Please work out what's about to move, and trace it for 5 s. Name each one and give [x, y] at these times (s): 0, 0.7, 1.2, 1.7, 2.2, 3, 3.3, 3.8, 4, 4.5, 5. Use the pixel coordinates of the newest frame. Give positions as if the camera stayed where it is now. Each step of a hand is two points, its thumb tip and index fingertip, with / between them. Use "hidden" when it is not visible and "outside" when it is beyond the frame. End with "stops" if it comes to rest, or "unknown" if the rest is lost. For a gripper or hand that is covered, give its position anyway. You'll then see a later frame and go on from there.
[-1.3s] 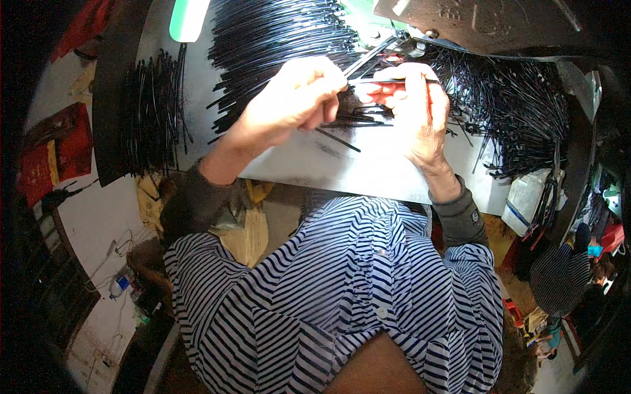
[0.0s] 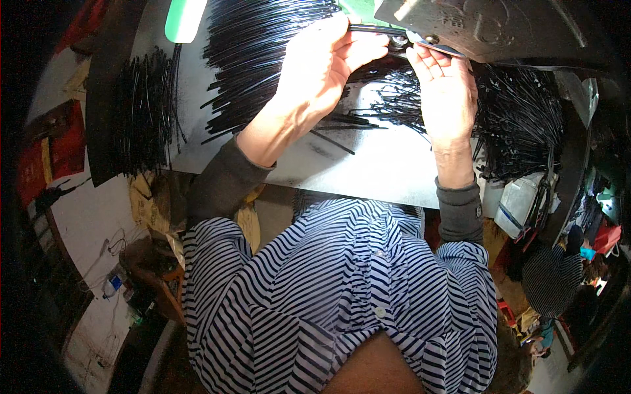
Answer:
small bunch of thin black metal ribs: [390, 32] [389, 31] [395, 36] [395, 39] [393, 32] [393, 34] [398, 40] [365, 85] [377, 87] [396, 100] [387, 98]
left hand: [337, 23]/[356, 22] [343, 24]/[357, 26] [340, 25]/[356, 27] [339, 45]/[361, 31] [345, 23]/[358, 23] [338, 20]/[351, 21] [336, 34]/[354, 28] [309, 72]/[318, 70] [326, 77]/[339, 75] [359, 93]/[367, 82] [346, 102]/[353, 85]
right hand: [462, 55]/[439, 45] [464, 57]/[442, 45] [470, 56]/[449, 49] [467, 62]/[439, 49] [469, 60]/[440, 44] [466, 61]/[439, 48] [463, 62]/[440, 51] [438, 120]/[424, 109] [489, 137]/[497, 129] stops

